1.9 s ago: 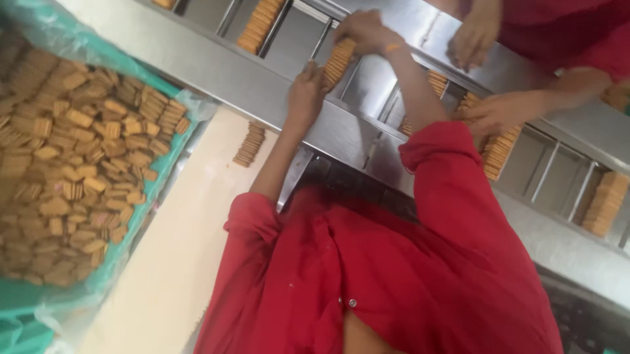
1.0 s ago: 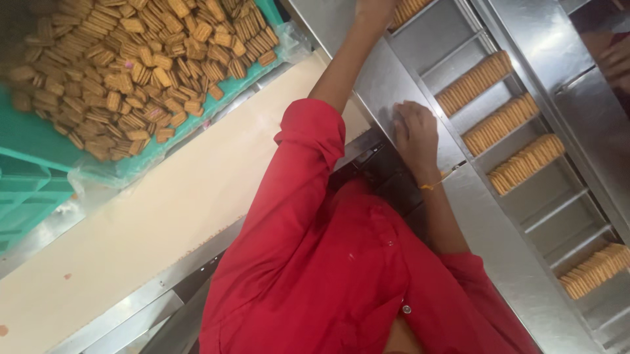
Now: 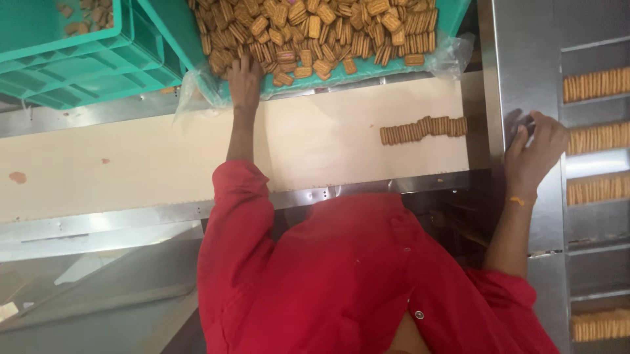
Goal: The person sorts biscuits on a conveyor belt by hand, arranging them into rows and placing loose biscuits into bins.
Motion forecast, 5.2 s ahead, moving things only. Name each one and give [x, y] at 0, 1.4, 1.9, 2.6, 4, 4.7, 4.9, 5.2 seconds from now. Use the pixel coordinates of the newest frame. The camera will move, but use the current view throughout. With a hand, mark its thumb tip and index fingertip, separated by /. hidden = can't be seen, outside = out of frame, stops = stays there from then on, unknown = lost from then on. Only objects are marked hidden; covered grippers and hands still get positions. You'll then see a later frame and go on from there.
row of brown biscuits: [408, 132] [379, 138] [414, 135] outside [609, 151] stops
row of brown biscuits: hidden [457, 130] [457, 130] [457, 130] [397, 127] [361, 137] [359, 135] [317, 105]
left hand: [257, 71]/[255, 68] [358, 156]/[356, 129] [393, 147]/[395, 121] [584, 190]/[602, 173] [330, 117]/[331, 110] [349, 149]/[352, 122] [351, 147]/[356, 124] [324, 115]/[312, 95]
right hand: [524, 131]/[532, 120] [400, 132]/[395, 121] [408, 141]/[409, 122] outside [418, 131]/[418, 119] [367, 151]/[371, 123] [357, 150]/[362, 128] [389, 133]/[392, 125]

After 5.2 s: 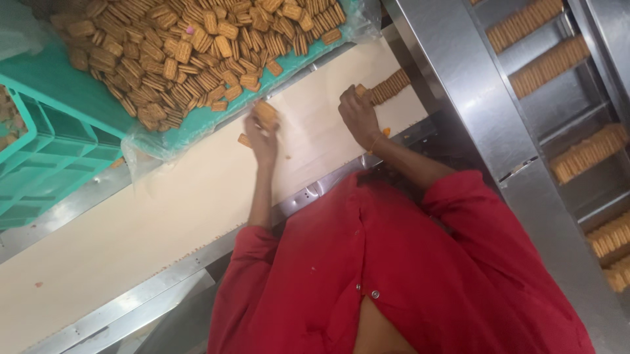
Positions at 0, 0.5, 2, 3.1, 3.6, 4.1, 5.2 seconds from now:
row of brown biscuits: [265, 115] [287, 113] [498, 18] hidden hidden hidden hidden
row of brown biscuits: [389, 87] [389, 87] [389, 87] [389, 87] [389, 87] [341, 118] [500, 10]
left hand: [277, 121]/[258, 107] [289, 118]/[269, 103] [475, 39]/outside [207, 104]/[193, 101] [185, 130]/[176, 131] [328, 135]/[316, 118] [501, 39]/[500, 6]
right hand: [346, 112]/[346, 103] [346, 120]/[345, 111] [479, 44]/[492, 4] [386, 29]/outside [386, 34]/[391, 3] [363, 113]/[358, 100] [523, 4]/outside

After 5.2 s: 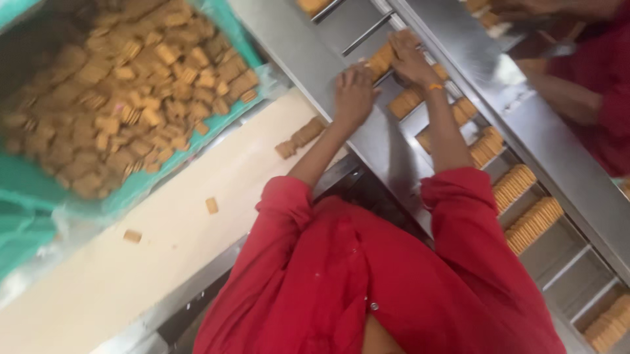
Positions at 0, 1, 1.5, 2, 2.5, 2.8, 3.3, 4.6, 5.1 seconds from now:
row of brown biscuits: [300, 138] [300, 138] [286, 150] [272, 160] [295, 133] [384, 111] [401, 71] hidden hidden
left hand: [376, 90]/[367, 66] [119, 181]/[102, 185] [257, 177]/[252, 157] [264, 179]/[251, 162] [301, 149]/[288, 126] [374, 128]/[374, 100] [313, 138]/[314, 127] [138, 170]/[118, 171] [162, 181]/[154, 179]
right hand: [389, 59]/[385, 32] [295, 108]/[287, 98] [296, 142]/[293, 137] [275, 153]/[271, 142] [306, 136]/[303, 120] [384, 124]/[388, 97] [355, 102]/[348, 92] [262, 179]/[257, 174] [270, 171]/[260, 168]

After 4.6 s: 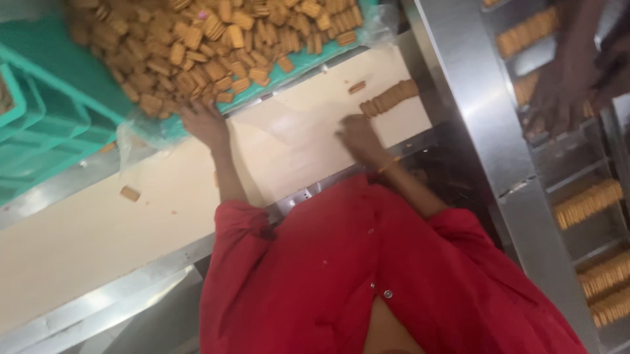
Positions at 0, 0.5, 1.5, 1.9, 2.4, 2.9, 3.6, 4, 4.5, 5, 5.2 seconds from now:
row of brown biscuits: [386, 100] [377, 103] [337, 125] [491, 138] [573, 165] [573, 130] [556, 74] [556, 74] hidden hidden hidden
row of brown biscuits: hidden hidden [392, 99] [392, 99] [392, 99] [392, 99] [392, 99] [392, 99] [366, 116] [403, 102] [489, 121]
left hand: [213, 102]/[193, 97] [234, 119]/[228, 115] [343, 137]/[336, 115] [491, 151]/[513, 120] [567, 179]/[593, 152] [543, 150]/[557, 138] [223, 53]/[191, 41] [240, 54]/[227, 44] [353, 139]/[350, 111] [400, 114]/[403, 87] [485, 131]/[511, 103]
right hand: [345, 140]/[341, 134] [353, 133]/[342, 128] [348, 130]/[341, 117] [504, 149]/[518, 134] [567, 181]/[590, 158] [593, 131]/[600, 114] [485, 103]/[490, 91] [453, 98]/[449, 90] [388, 107]/[383, 100] [426, 110]/[424, 92] [515, 132]/[530, 114]

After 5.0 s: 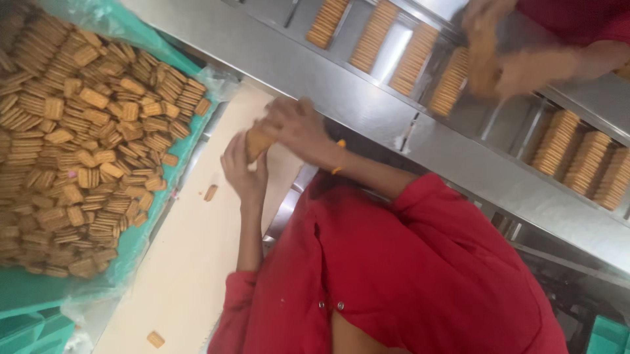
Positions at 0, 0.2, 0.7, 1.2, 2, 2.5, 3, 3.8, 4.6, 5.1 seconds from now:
row of brown biscuits: [262, 138] [332, 108] [437, 116] [431, 80] hidden hidden hidden hidden hidden hidden
row of brown biscuits: hidden hidden [271, 123] [271, 123] [271, 123] [271, 123] [271, 123] [252, 156] [358, 120] [478, 154]
left hand: [263, 150]/[244, 134] [328, 123]/[322, 95] [426, 132]/[438, 104] [405, 110]/[418, 87] [153, 229]/[147, 223] [49, 218]/[47, 212] [131, 226]/[116, 219] [258, 187]/[231, 170] [355, 134]/[346, 108] [450, 173]/[466, 163]
right hand: [277, 136]/[263, 125] [352, 108]/[346, 90] [447, 122]/[445, 94] [445, 70]/[436, 55] [122, 172]/[112, 158] [63, 135]/[53, 128] [168, 204]/[161, 202] [261, 140]/[254, 139] [366, 119]/[363, 106] [468, 154]/[464, 143]

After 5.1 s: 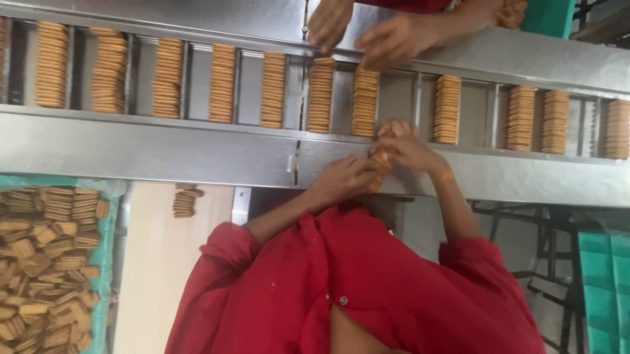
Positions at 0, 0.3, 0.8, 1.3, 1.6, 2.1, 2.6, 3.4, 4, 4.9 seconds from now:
row of brown biscuits: [380, 165] [378, 98] [324, 116] hidden hidden hidden hidden hidden hidden hidden
row of brown biscuits: [185, 201] [185, 201] [185, 201] [185, 201] [185, 201] [185, 214] [185, 234] [279, 182] [378, 101] hidden
left hand: [364, 189]/[374, 176] [376, 137]/[378, 133] [265, 191]/[266, 181] outside outside [114, 304]/[98, 301] [178, 266]/[153, 263] [267, 208]/[254, 188] [377, 145]/[378, 142] outside
right hand: [380, 160]/[374, 149] [388, 73]/[376, 79] [293, 162]/[296, 145] [187, 250]/[170, 247] [200, 292]/[183, 289] [191, 236]/[167, 228] [179, 223]/[166, 224] [288, 191]/[276, 175] [383, 76]/[373, 77] [194, 210]/[174, 196]

